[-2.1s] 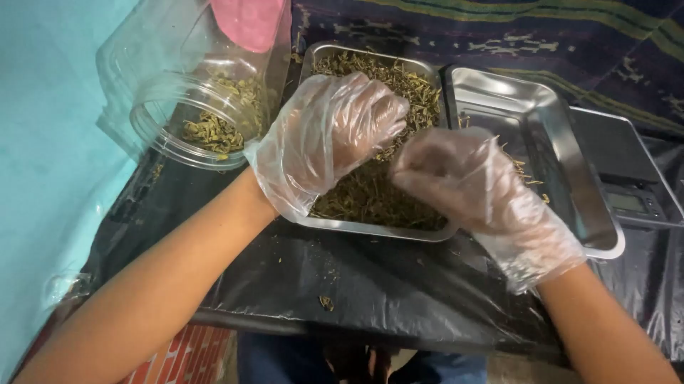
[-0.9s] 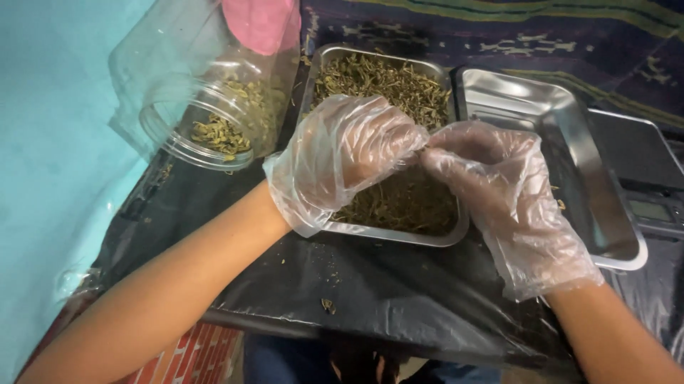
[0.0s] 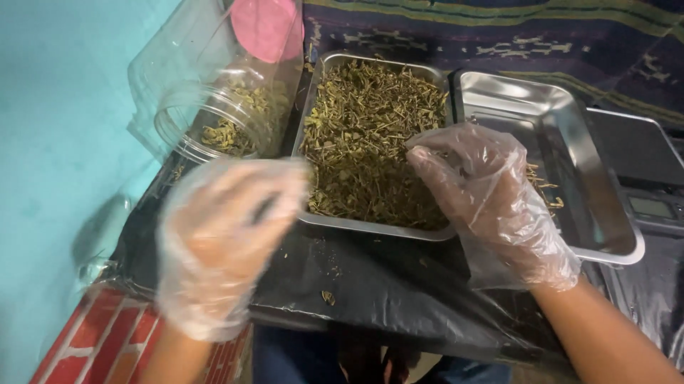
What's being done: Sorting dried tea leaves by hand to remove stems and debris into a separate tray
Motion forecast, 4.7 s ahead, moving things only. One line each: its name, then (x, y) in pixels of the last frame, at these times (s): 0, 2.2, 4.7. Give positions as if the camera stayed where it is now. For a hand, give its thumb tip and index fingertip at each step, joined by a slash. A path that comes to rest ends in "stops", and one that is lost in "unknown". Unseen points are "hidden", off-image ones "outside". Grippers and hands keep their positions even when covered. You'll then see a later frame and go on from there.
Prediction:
left hand: (284, 231)/(300, 167) (383, 141)/(383, 112) (245, 155)/(242, 162)
right hand: (416, 158)/(414, 154) (378, 157)/(381, 166) (480, 164)/(509, 198)

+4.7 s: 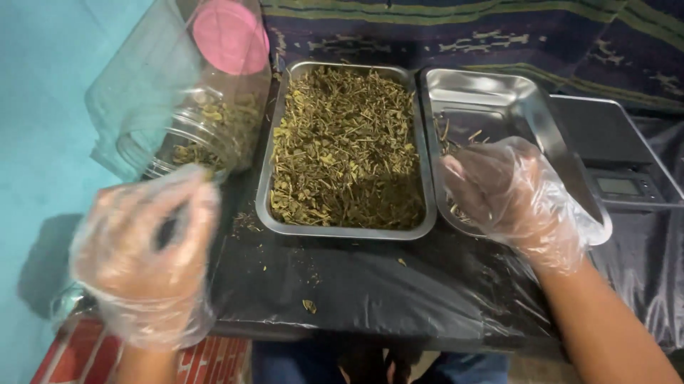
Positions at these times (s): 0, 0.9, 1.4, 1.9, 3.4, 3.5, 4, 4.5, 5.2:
left hand: (206, 174)/(203, 181) (327, 166)/(321, 118) (357, 158)/(361, 115) (311, 142)/(309, 113) (300, 190)/(297, 181) (302, 190)/(299, 181) (296, 186)/(292, 180) (301, 189)/(295, 186) (316, 174)/(309, 174)
right hand: (442, 162)/(473, 192) (429, 176)/(453, 192) (409, 197)/(412, 122) (329, 196)/(372, 184) (426, 176)/(385, 135) (415, 169)/(389, 137) (400, 158)/(398, 144) (374, 200)/(366, 190) (406, 134)/(404, 137)

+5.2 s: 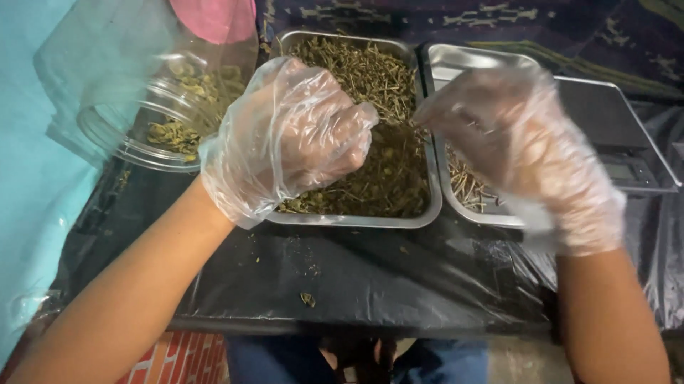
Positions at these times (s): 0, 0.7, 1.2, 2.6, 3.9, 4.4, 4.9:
pile of dried tea stems: (466, 183) (475, 163) (495, 168) hidden (466, 204) stops
left hand: (311, 159)/(305, 160) (319, 151)/(311, 155) (320, 153)/(313, 160) (293, 151)/(285, 166) (338, 108)/(329, 142) (344, 104)/(332, 125) (347, 114)/(341, 125)
right hand: (419, 118)/(416, 120) (459, 160)/(453, 122) (508, 164)/(495, 144) (387, 143)/(393, 134) (436, 158)/(417, 118) (455, 102)/(460, 112) (413, 157)/(404, 151)

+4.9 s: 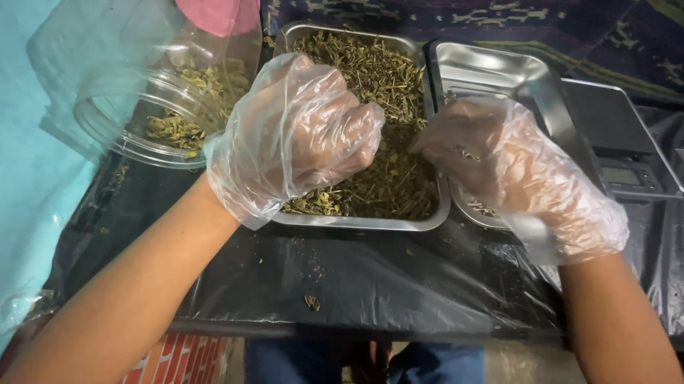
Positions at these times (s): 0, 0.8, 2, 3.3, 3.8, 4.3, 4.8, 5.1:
left hand: (360, 109)/(354, 120) (361, 119)/(351, 127) (321, 79)/(330, 95) (333, 87)/(338, 103) (333, 87)/(335, 108) (327, 86)/(332, 110) (327, 90)/(324, 115) (336, 88)/(333, 110)
right hand: (424, 155)/(415, 150) (424, 163)/(422, 158) (366, 124)/(373, 92) (457, 125)/(454, 123) (375, 148)/(373, 146) (449, 102)/(444, 107) (339, 159)/(361, 99) (348, 145)/(340, 128)

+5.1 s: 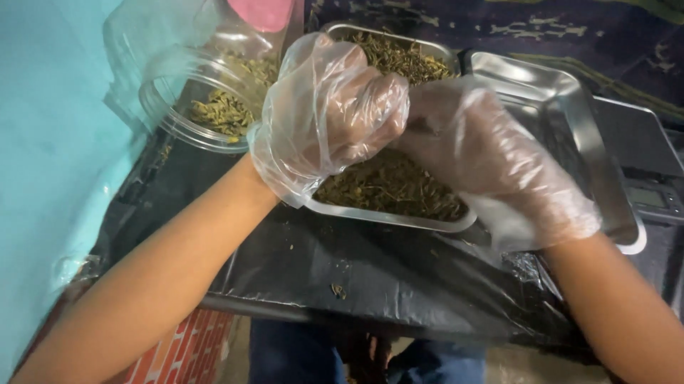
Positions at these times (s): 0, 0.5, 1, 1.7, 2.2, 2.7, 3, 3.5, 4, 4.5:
left hand: (385, 81)/(380, 102) (382, 84)/(380, 103) (385, 75)/(384, 91) (389, 74)/(392, 88) (388, 71)/(391, 84) (381, 77)/(389, 85) (381, 71)/(398, 82) (377, 78)/(395, 90) (388, 98)/(418, 88) (389, 89)/(402, 101)
right hand: (388, 137)/(380, 121) (505, 180)/(434, 138) (409, 190)/(399, 176) (523, 139)/(526, 134) (396, 115)/(395, 72) (417, 90)/(409, 100) (491, 83)/(485, 97) (486, 99)/(529, 123) (401, 171)/(425, 113) (450, 133)/(444, 120)

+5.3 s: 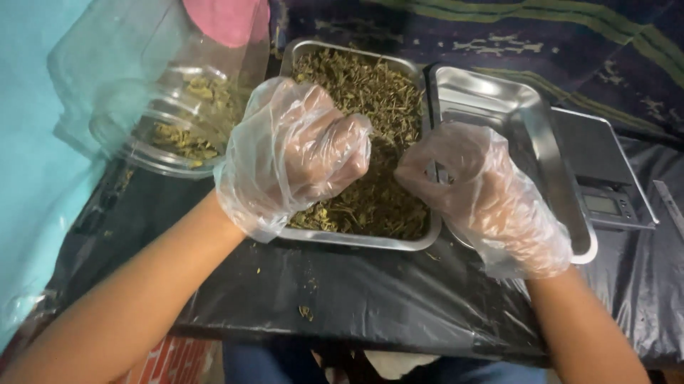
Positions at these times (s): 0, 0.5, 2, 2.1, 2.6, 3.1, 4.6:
left hand: (351, 135)/(350, 136) (338, 123)/(344, 131) (351, 138)/(347, 131) (355, 142)/(348, 131) (351, 143)/(341, 155) (353, 141)/(348, 143) (343, 133)/(353, 146)
right hand: (405, 158)/(428, 174) (379, 184)/(382, 164) (409, 146)/(403, 139) (406, 146)/(398, 142) (376, 141)/(372, 128) (393, 126)/(384, 126) (404, 161)/(401, 173)

